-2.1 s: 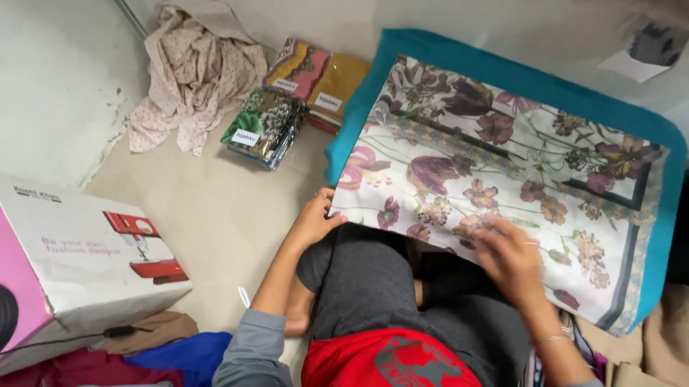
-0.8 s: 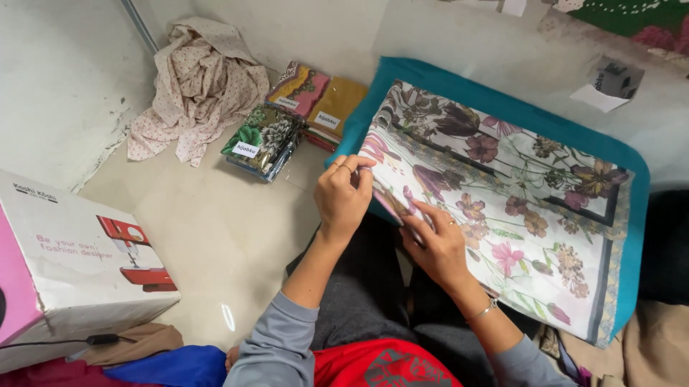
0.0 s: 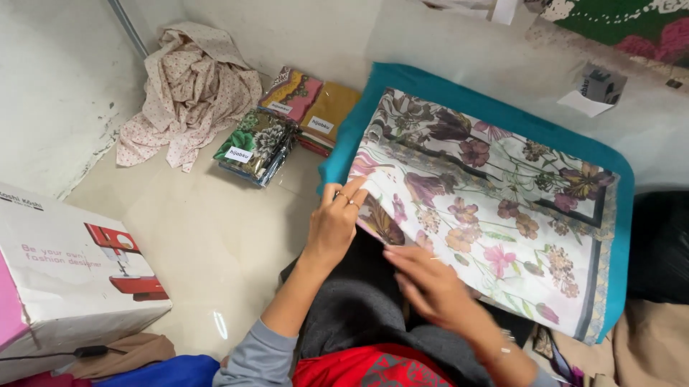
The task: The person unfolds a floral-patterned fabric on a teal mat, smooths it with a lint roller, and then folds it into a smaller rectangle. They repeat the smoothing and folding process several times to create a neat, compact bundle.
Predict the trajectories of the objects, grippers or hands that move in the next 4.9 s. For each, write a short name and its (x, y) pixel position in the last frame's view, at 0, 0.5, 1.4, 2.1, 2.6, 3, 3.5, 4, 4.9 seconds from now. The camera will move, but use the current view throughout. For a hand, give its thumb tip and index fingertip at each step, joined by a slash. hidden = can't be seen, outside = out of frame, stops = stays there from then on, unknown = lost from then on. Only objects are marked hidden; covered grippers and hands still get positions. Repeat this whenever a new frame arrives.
floral-patterned fabric: (490, 207) (482, 201) (477, 201) (473, 202) (477, 202) (475, 200) (471, 200) (473, 202) (476, 214)
left hand: (355, 203)/(365, 192) (350, 210)/(365, 206) (329, 232)/(343, 222) (311, 229)/(323, 223) (338, 219)/(327, 212) (332, 216)/(326, 208) (371, 152)/(383, 144) (357, 127)/(372, 124) (389, 93)/(377, 92)
right hand: (403, 269)/(392, 247) (356, 214)/(352, 194) (426, 290)/(429, 264) (594, 333)/(598, 321) (582, 317)/(586, 326) (586, 313)/(593, 312) (529, 231)/(541, 208) (615, 215)/(605, 196) (601, 178)/(607, 171)

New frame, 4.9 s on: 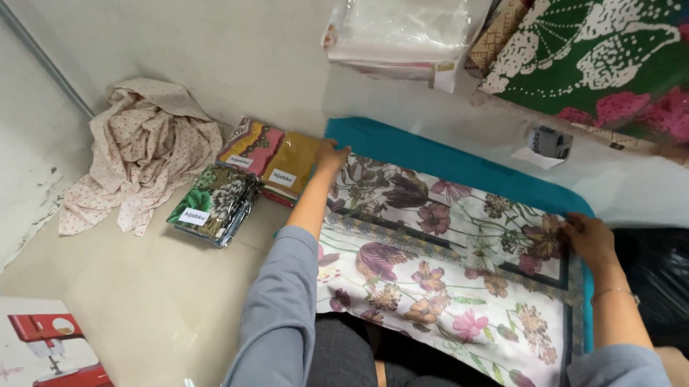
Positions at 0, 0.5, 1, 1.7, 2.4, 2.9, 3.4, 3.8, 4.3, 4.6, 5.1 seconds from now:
floral-patterned fabric: (447, 263) (451, 252) (484, 258) (444, 248) (437, 242) (445, 253) (436, 245) (436, 238) (432, 230) (444, 245) (441, 242)
white lint roller: hidden hidden hidden hidden hidden hidden hidden (368, 186) (359, 185) (364, 142) (432, 164)
left hand: (349, 145)/(338, 144) (322, 154)/(310, 152) (327, 81)/(307, 83) (359, 143)/(358, 131) (393, 176)/(382, 153) (338, 187)/(324, 164) (332, 181)/(324, 168) (328, 187)/(325, 172) (326, 191)/(326, 185) (331, 190)/(333, 185) (333, 195)/(332, 181)
right hand: (564, 221)/(569, 212) (656, 255)/(667, 250) outside (562, 202)/(580, 197) (496, 210)/(508, 189) unknown

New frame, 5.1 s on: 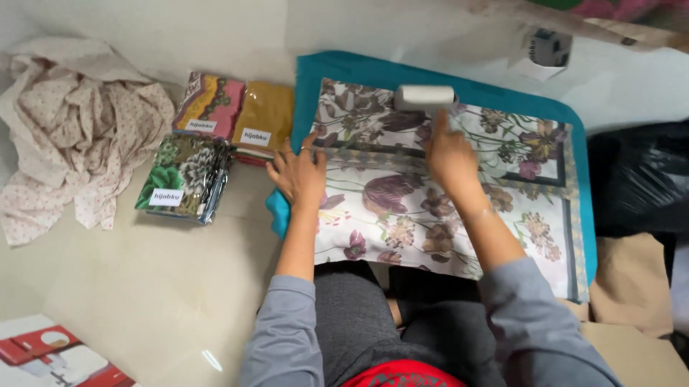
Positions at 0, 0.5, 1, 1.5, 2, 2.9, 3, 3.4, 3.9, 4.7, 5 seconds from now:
floral-patterned fabric: (441, 183) (433, 187) (434, 190) (452, 188) (450, 183) (448, 186) (449, 187) (448, 192) (453, 193) (456, 187) (456, 182)
white lint roller: (427, 100) (507, 132) (628, 187) hidden hidden hidden hidden hidden hidden hidden hidden
left hand: (318, 153)/(313, 138) (326, 155)/(311, 137) (329, 152)/(308, 135) (351, 155)/(365, 145) (324, 121)/(338, 110) (318, 160)/(337, 146) (314, 160)/(336, 143) (311, 161)/(332, 148) (337, 83)/(330, 105) (337, 86)/(337, 76) (383, 113)/(383, 98)
right hand: (432, 148)/(441, 118) (502, 178)/(516, 151) (637, 242)/(658, 214) unknown

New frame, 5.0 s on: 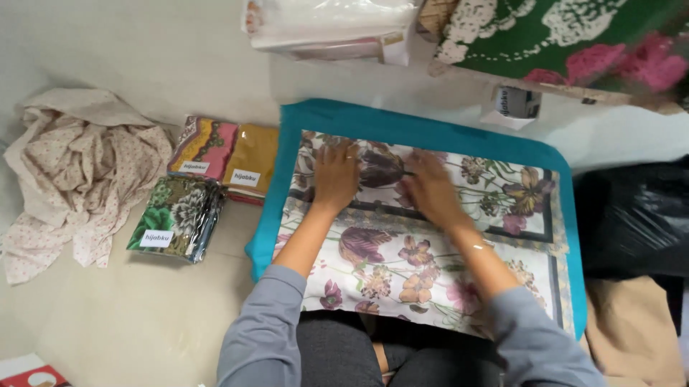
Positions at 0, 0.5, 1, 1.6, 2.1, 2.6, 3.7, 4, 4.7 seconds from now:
floral-patterned fabric: (425, 236) (422, 241) (427, 253) (423, 263) (423, 246) (427, 197) (448, 248) (429, 245) (427, 229)
left hand: (354, 164)/(353, 150) (342, 167)/(330, 141) (267, 277)/(258, 278) (270, 320)/(282, 291) (262, 279)/(277, 271) (303, 140)/(301, 150) (267, 197)/(268, 190) (309, 191)/(295, 183) (350, 205)/(335, 180)
right hand: (408, 178)/(407, 156) (535, 205)/(546, 193) unknown

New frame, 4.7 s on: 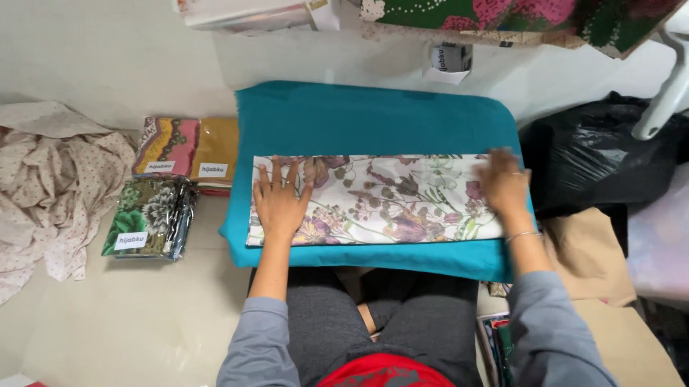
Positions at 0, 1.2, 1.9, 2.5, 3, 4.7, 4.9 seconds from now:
white lint roller: (670, 86) (285, 187) (286, 174) (336, 173) (385, 212) hidden outside
left hand: (311, 185)/(294, 163) (258, 202)/(244, 184) (260, 209)/(265, 206) (259, 213)/(265, 206) (255, 215)/(262, 202) (306, 178)/(308, 163) (319, 168)/(322, 156)
right hand: (473, 168)/(482, 153) (324, 234)/(309, 203) (316, 219)/(310, 183) (361, 214)/(361, 180) (404, 253)/(409, 216) unknown

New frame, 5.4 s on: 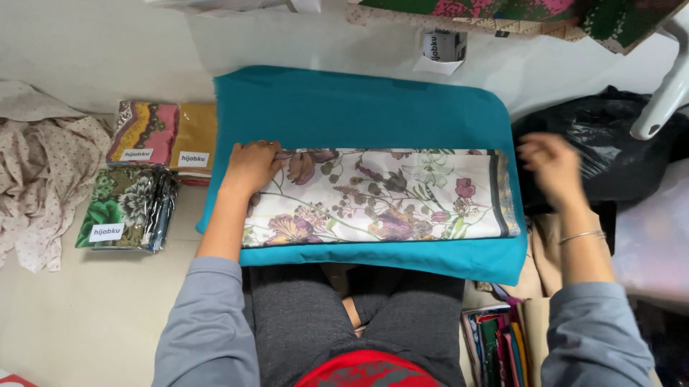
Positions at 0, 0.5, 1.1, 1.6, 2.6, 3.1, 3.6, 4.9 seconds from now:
floral-patterned fabric: (379, 197) (371, 195) (376, 196) (422, 134) (375, 191) (369, 192) (380, 185) (373, 200)
white lint roller: (669, 88) (669, 88) (669, 88) (669, 88) (669, 88) (669, 88) hidden (237, 180)
left hand: (282, 159)/(279, 152) (263, 157)/(264, 156) (256, 159)/(254, 159) (199, 148)/(202, 136) (303, 178)/(292, 154) (306, 183)/(288, 154) (284, 180)/(268, 158) (252, 185)/(234, 154)
right hand: (554, 142)/(548, 134) (477, 171)/(478, 158) (492, 168)/(497, 163) (611, 154)/(635, 134) (340, 186)/(347, 161) (640, 156)/(645, 152) (641, 141)/(637, 145) (301, 193)/(302, 162)

